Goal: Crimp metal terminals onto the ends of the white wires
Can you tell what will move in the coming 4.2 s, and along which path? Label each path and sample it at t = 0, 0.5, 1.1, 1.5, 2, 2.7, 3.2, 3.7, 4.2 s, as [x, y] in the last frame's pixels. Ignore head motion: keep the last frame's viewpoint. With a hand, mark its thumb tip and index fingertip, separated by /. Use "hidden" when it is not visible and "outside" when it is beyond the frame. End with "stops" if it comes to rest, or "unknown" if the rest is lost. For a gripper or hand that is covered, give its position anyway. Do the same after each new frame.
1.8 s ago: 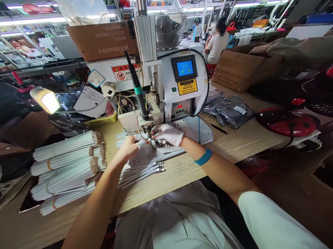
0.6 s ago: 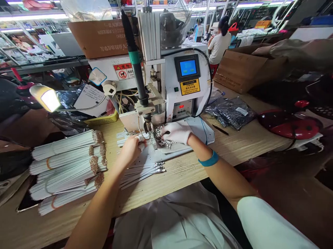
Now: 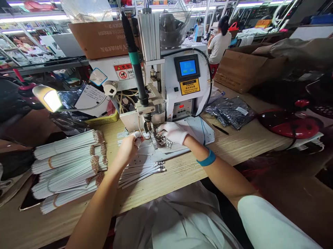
white wire: [140, 139] [141, 141] [142, 141] [142, 142] [143, 141] [143, 140] [143, 150] hidden hidden
left hand: [140, 140]/[144, 140] [146, 141]/[145, 144] [148, 143]/[147, 144] [148, 143]/[149, 143] [148, 142]/[149, 144] [147, 143]/[146, 146] [145, 155]/[147, 152] [143, 146]/[144, 148] [149, 143]/[146, 146]
right hand: [162, 132]/[159, 132] [160, 134]/[158, 134] [159, 133]/[157, 132] [155, 135]/[155, 134] [155, 138]/[155, 134] [155, 138]/[155, 134] [166, 133]/[161, 133] [164, 133]/[162, 134] [160, 132]/[158, 131]

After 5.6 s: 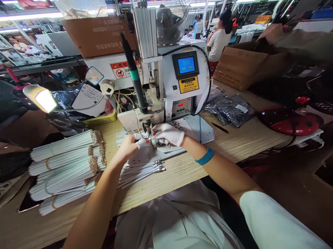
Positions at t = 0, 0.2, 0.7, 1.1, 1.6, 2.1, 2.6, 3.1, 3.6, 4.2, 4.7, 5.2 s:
white wire: hidden hidden hidden [141, 142] [140, 140] [141, 142] [142, 141] [142, 141] [142, 139] [141, 142] [141, 183] hidden
small metal terminal: hidden hidden hidden hidden [159, 133] [156, 133] [153, 136] [152, 137] [152, 136] hidden hidden hidden
left hand: [148, 142]/[148, 144] [147, 143]/[148, 143] [147, 145]/[146, 147] [143, 147]/[145, 146] [144, 143]/[143, 144] [147, 143]/[147, 142] [149, 142]/[149, 141] [150, 141]/[151, 141] [149, 142]/[149, 143] [147, 146]/[146, 148] [134, 143]/[138, 141] [137, 180]/[143, 170]
right hand: [154, 137]/[153, 134] [154, 137]/[153, 134] [157, 134]/[154, 131] [161, 137]/[159, 136] [162, 133]/[160, 134] [160, 134]/[156, 133] [154, 136]/[153, 133] [154, 137]/[154, 134] [154, 138]/[154, 135] [159, 133]/[157, 131] [166, 130]/[162, 131] [167, 124]/[163, 124]

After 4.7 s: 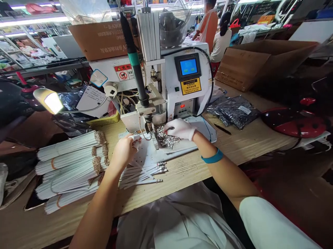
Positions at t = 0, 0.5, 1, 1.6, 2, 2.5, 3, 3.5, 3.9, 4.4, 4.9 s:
white work glove: hidden hidden hidden hidden hidden hidden hidden [267, 140] [226, 138] [220, 118] [220, 118]
blue wrist strap: hidden hidden [214, 161] [234, 136] [240, 139] stops
left hand: [137, 143]/[141, 142] [140, 180]/[145, 170] [241, 190]/[227, 178] [276, 149]/[270, 142] [238, 153]/[228, 143] [240, 176]/[251, 165] [277, 164]/[280, 151] unknown
right hand: [169, 131]/[164, 131] [169, 125]/[165, 125] [196, 131]/[190, 122] [295, 163]/[284, 146] [264, 159]/[248, 148] [262, 140]/[246, 134] [331, 160]/[298, 146] [332, 159]/[316, 135] [271, 150]/[274, 137] [260, 165]/[258, 155] [236, 166]/[231, 156]

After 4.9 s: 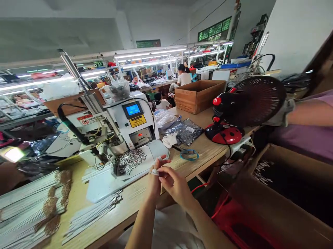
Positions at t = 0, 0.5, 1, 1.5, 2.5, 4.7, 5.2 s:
left hand: [159, 159]/[165, 157] [165, 164]/[164, 157] [184, 177]/[175, 158] [181, 185]/[170, 161] [181, 193]/[175, 169] unknown
right hand: [161, 179]/[156, 171] [165, 169]/[164, 172] [179, 164]/[177, 164] [171, 172]/[169, 173] [170, 173]/[169, 180] [146, 202]/[144, 204] unknown

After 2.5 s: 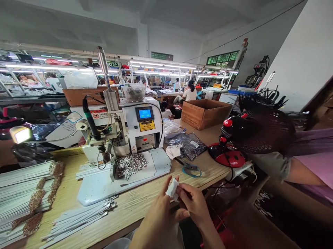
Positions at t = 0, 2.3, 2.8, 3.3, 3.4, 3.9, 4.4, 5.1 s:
black smartphone: hidden hidden hidden [109, 228] [104, 238] [113, 217] [108, 223] [106, 230]
right hand: [177, 187]/[174, 195] [147, 214]/[143, 216] unknown

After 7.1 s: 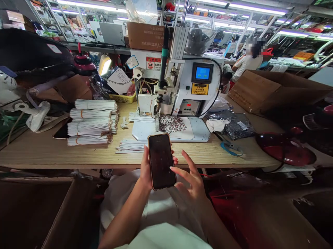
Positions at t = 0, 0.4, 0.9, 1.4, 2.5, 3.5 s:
black smartphone: [162, 161] [162, 161] [163, 162] [166, 164] [165, 172] [164, 177]
left hand: [148, 146]/[173, 148] [148, 146]/[173, 148] [149, 147]/[171, 146] [154, 150]/[170, 148] [152, 148]/[156, 142] [152, 149]/[160, 143]
right hand: [178, 184]/[171, 168] [178, 184]/[171, 168] [176, 182]/[170, 166] [164, 177]/[169, 146] [170, 180]/[170, 152] [171, 184]/[170, 154]

